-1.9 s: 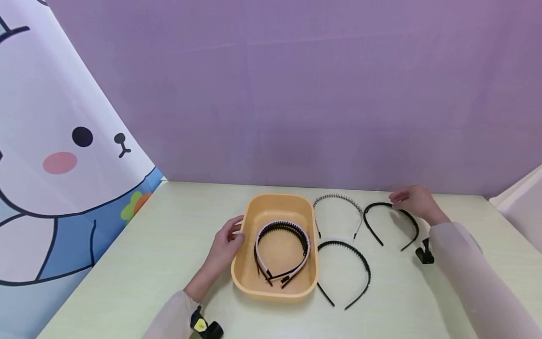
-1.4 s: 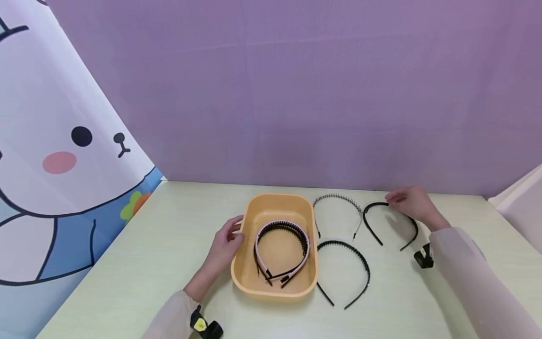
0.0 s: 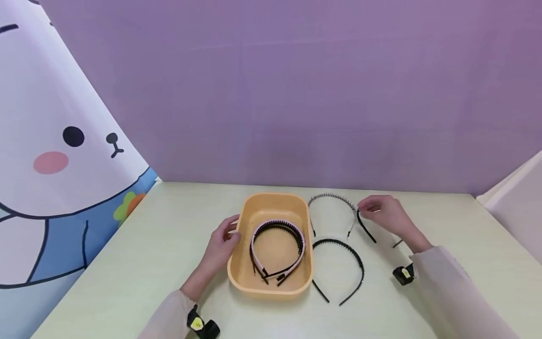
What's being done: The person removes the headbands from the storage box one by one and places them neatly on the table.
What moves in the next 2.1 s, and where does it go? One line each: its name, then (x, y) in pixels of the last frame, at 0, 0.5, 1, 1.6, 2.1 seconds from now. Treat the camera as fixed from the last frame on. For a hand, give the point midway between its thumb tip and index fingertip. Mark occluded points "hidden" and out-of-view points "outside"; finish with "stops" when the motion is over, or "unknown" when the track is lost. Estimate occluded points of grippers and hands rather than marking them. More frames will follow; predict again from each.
right hand: (359, 210) (343, 215) (329, 216) (309, 216) (294, 217)

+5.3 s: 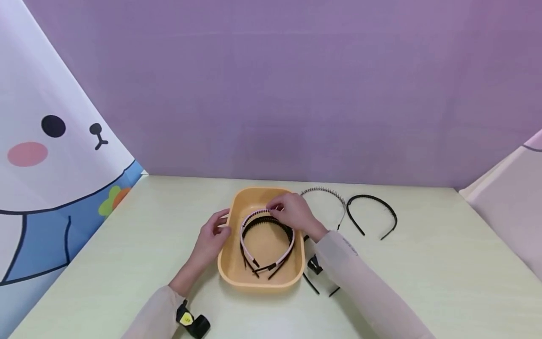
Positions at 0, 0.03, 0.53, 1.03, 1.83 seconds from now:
lilac headband with black tips: (268, 238) (268, 238) (268, 235) (268, 230) (281, 227)
right hand: (266, 210) (266, 210) (267, 209) (266, 208) (279, 203)

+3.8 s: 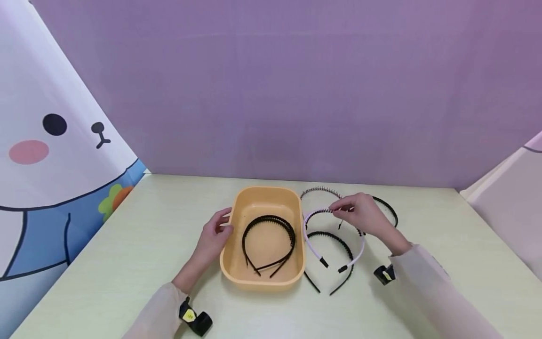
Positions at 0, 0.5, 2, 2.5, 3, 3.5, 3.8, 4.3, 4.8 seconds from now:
lilac headband with black tips: (335, 238) (345, 243) (379, 260) (384, 268) stops
right hand: (331, 212) (342, 216) (374, 231) (378, 238) (383, 241) stops

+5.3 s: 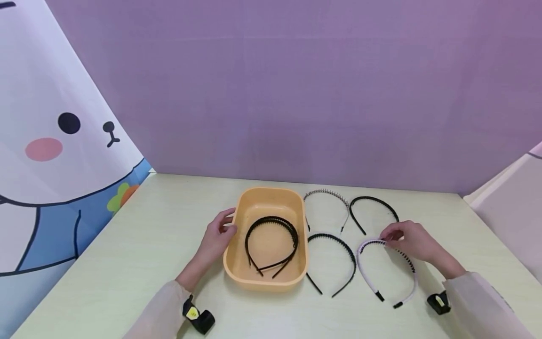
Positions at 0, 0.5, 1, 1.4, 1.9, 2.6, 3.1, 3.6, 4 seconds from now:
right hand: (383, 243) (381, 238) (375, 233) (367, 230) (352, 222) (325, 209) (308, 206) (294, 205) (286, 205)

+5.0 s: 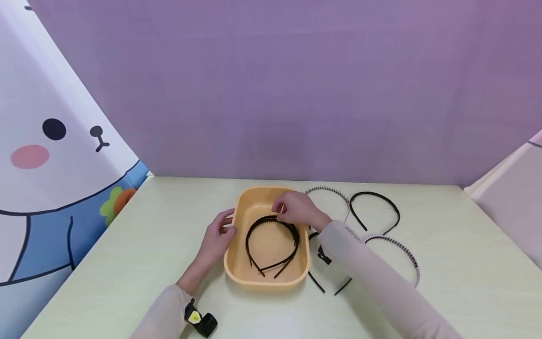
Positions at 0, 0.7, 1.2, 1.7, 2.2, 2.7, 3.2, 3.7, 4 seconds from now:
black toothed headband: (273, 243) (273, 243) (273, 243) (273, 243) (272, 240) (270, 236) (273, 233) (277, 228) (284, 223)
right hand: (274, 215) (270, 218) (272, 218) (272, 217) (270, 213) (271, 211) (272, 207) (276, 203) (283, 199)

